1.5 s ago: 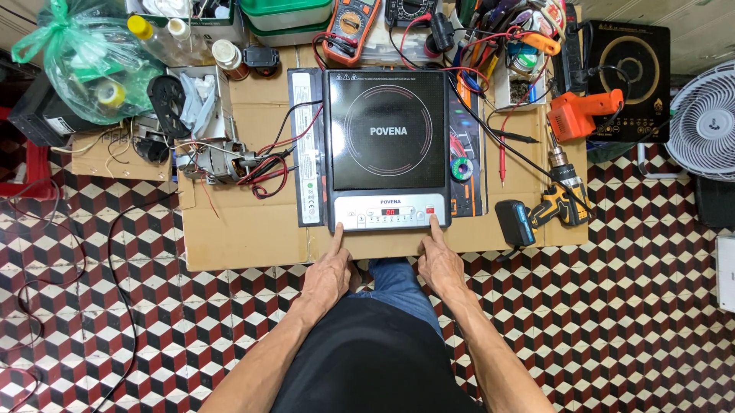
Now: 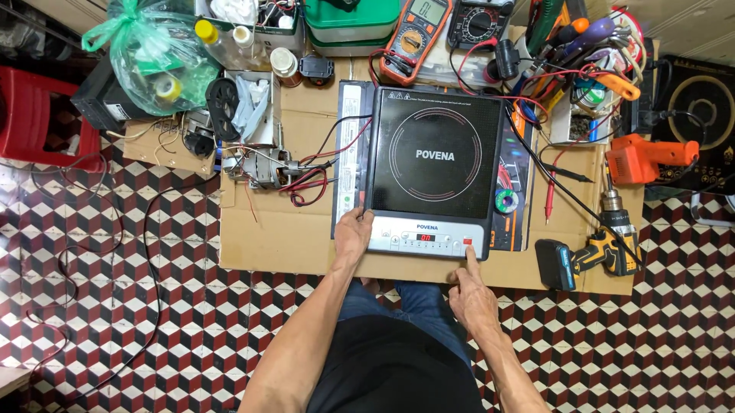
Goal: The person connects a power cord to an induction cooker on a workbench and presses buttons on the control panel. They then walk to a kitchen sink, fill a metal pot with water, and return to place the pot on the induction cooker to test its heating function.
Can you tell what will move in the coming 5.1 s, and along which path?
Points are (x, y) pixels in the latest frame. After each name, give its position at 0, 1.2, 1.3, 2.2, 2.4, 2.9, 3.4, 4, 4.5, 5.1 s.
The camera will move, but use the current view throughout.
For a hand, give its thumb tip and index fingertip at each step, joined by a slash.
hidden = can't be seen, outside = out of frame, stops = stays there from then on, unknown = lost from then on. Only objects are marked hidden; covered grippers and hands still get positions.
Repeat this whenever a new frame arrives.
left hand: (370, 211)/(365, 211) (372, 212)/(366, 209) (372, 212)/(367, 210) (373, 211)/(374, 211) (372, 211)/(372, 207) (346, 213)/(351, 215) (393, 257)/(398, 245) (381, 279)/(385, 244) stops
right hand: (459, 290)/(455, 282) (460, 291)/(455, 283) (460, 292)/(455, 283) (460, 292)/(456, 283) (461, 292)/(456, 283) (459, 292)/(456, 285) (457, 293)/(456, 288) (468, 284)/(467, 276) (463, 283)/(459, 268) (460, 295)/(459, 274)

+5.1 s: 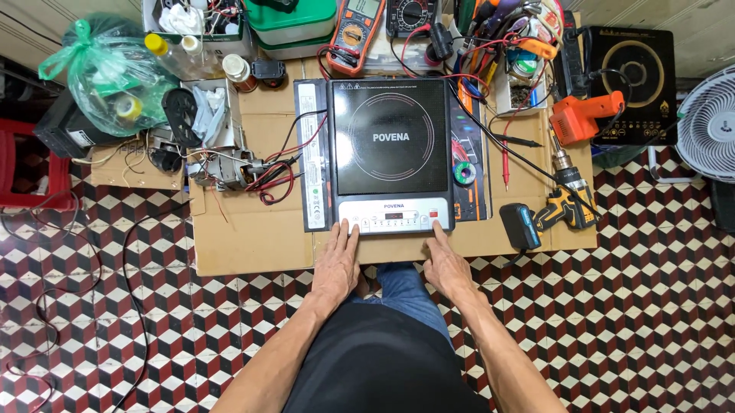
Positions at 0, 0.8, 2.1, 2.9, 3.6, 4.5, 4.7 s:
left hand: (354, 261)/(354, 226) (354, 262)/(354, 226) (448, 257)/(461, 275) (411, 267)/(408, 251) (336, 245)/(334, 232) (427, 233)/(421, 213) (391, 233)/(385, 215)
right hand: (432, 264)/(429, 245) (430, 267)/(427, 253) (476, 248)/(474, 240) (445, 310)/(455, 280) (417, 291)/(428, 269) (410, 305)/(423, 287) (405, 297)/(415, 275)

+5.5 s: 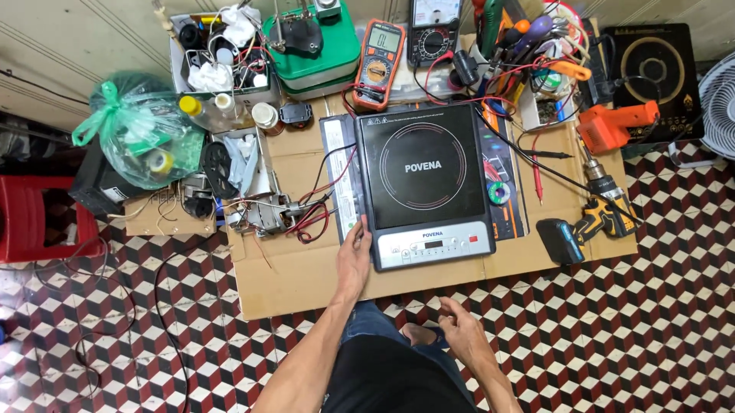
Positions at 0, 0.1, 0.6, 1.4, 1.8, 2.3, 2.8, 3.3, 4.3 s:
left hand: (368, 236)/(361, 222) (370, 232)/(363, 220) (366, 194)/(362, 192) (369, 203)/(365, 195) (369, 201)/(366, 194) (453, 247)/(460, 263) (644, 389)/(640, 398) outside outside
right hand: (442, 317)/(442, 298) (441, 315)/(441, 297) (437, 312)/(438, 297) (438, 312)/(437, 298) (437, 313)/(438, 299) (493, 299)/(508, 276) (635, 411)/(621, 397) outside outside

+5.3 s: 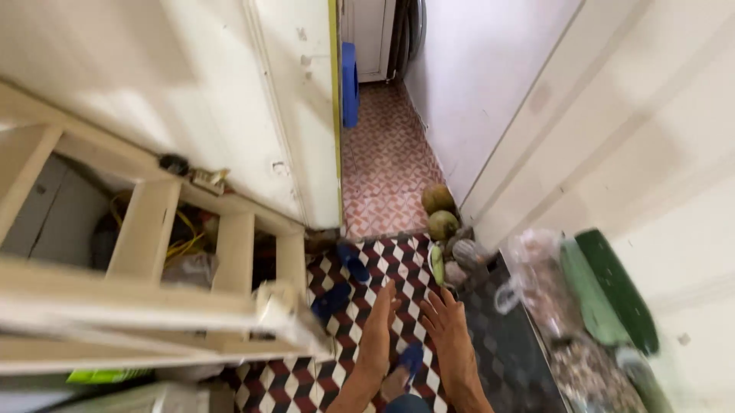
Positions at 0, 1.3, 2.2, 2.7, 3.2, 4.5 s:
left hand: (382, 293)/(390, 280) (376, 42)/(370, 44) (326, 17)/(323, 19) (266, 21)/(266, 25) (232, 54)/(231, 53) (255, 46)/(253, 42)
right hand: (461, 301)/(445, 289) (400, 23)/(388, 39) outside/(341, 5) outside (269, 18)/(262, 28) (299, 34)/(295, 44)

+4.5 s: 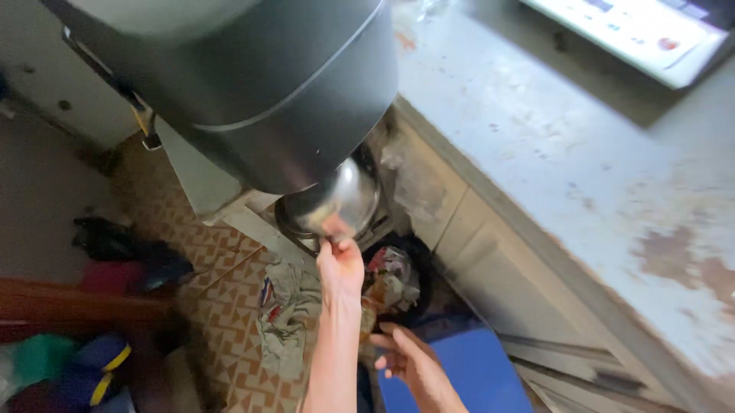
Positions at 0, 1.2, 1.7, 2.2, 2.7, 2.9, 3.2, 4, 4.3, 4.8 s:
stainless steel pot: (336, 201) hidden hidden hidden hidden outside hidden hidden hidden hidden
left hand: (322, 235)/(325, 223) outside outside outside outside outside unknown
right hand: (401, 332)/(384, 326) outside outside outside outside outside outside outside unknown

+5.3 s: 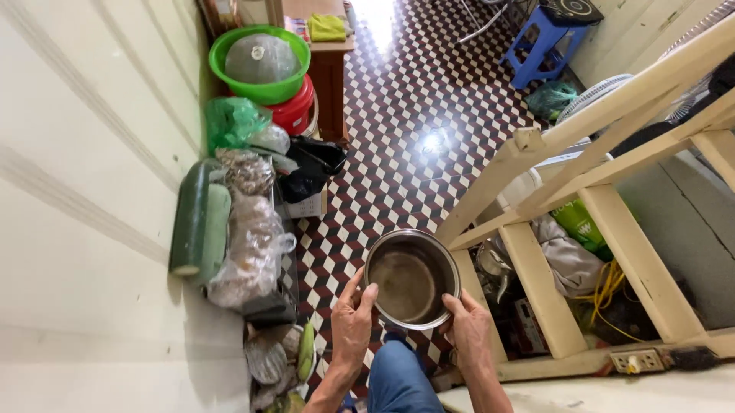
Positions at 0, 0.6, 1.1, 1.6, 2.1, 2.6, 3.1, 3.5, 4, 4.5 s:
stainless steel pot: (411, 279) (424, 124) (443, 37) outside outside outside outside outside outside outside
left hand: (373, 286)/(366, 267) (396, 119)/(391, 115) (420, 28)/(416, 29) outside outside outside outside outside outside outside
right hand: (447, 296)/(438, 293) (449, 137)/(443, 137) (462, 48)/(456, 49) outside outside outside outside outside outside outside

